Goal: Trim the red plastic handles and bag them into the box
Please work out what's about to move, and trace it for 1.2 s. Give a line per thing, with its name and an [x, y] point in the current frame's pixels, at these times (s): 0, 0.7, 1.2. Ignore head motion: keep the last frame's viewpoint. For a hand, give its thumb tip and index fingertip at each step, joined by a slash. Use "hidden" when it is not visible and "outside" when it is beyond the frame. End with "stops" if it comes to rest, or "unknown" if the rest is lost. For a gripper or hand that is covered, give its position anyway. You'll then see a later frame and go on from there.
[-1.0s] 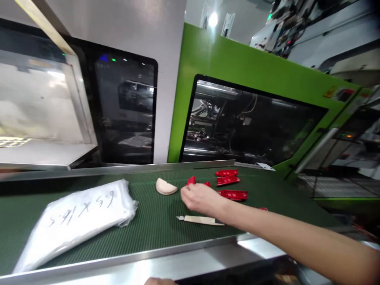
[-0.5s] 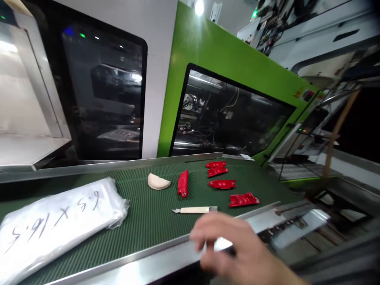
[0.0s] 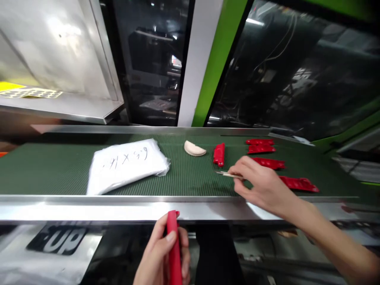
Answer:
cream-handled trimming knife: [233, 175] [231, 253] [210, 257]
red plastic handle: [174, 249] outside outside
left hand: [173, 228]/[176, 216] [189, 265]/[200, 264] [197, 272]/[209, 277]
right hand: [235, 181]/[227, 179] [232, 267]/[209, 250] [241, 272]/[218, 257]

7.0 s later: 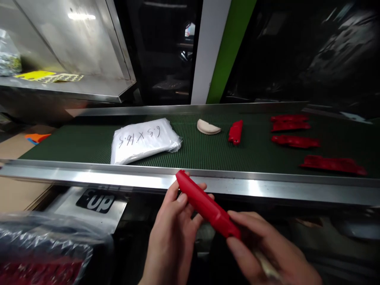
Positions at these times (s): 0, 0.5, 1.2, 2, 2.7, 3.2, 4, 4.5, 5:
cream-handled trimming knife: [266, 265] [286, 222] [245, 136] [268, 181] [321, 283] [314, 264] outside [245, 229] [227, 222]
red plastic handle: [207, 206] [209, 181] [203, 141] [200, 151] stops
red plastic handle: [236, 132] [236, 132] [233, 128] [215, 215] [227, 226] [223, 228] [220, 225] [212, 255] [210, 260]
left hand: [186, 192]/[191, 181] [194, 177]/[189, 170] [196, 131]/[192, 134] [193, 211]/[185, 185] [200, 224]/[193, 196] [193, 217]/[190, 201] [192, 209]/[191, 200] [205, 225]/[214, 210] [203, 237]/[218, 227]
right hand: [233, 235]/[230, 218] [250, 198]/[245, 188] [238, 136]/[241, 135] unknown

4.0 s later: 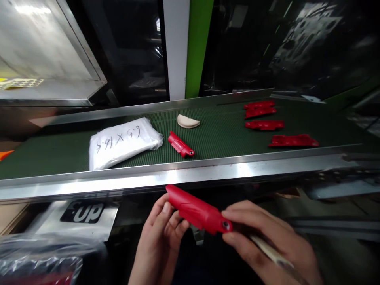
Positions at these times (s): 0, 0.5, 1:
cream-handled trimming knife: [268, 251] [218, 209] [200, 206]
red plastic handle: [198, 211] [191, 239] [188, 243]
left hand: [173, 202]/[173, 194] [184, 213]/[193, 198] [181, 224]/[194, 212]
right hand: [227, 234]/[225, 222] [229, 221]/[217, 206] [225, 217]/[205, 206]

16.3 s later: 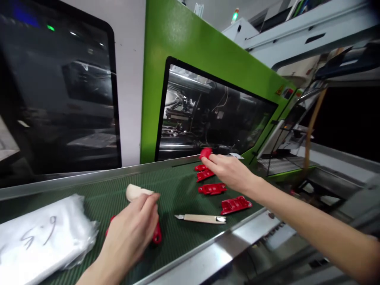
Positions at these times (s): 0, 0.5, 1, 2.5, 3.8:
cream-handled trimming knife: [201, 219] [201, 219] [192, 224] hidden hidden
red plastic handle: [137, 206] [90, 229] outside outside outside
red plastic handle: [206, 154] [186, 175] [163, 198] stops
left hand: [156, 206]/[161, 195] [87, 224]/[94, 214] outside outside unknown
right hand: [210, 168]/[203, 162] [168, 178]/[156, 175] [193, 219]/[195, 221] unknown

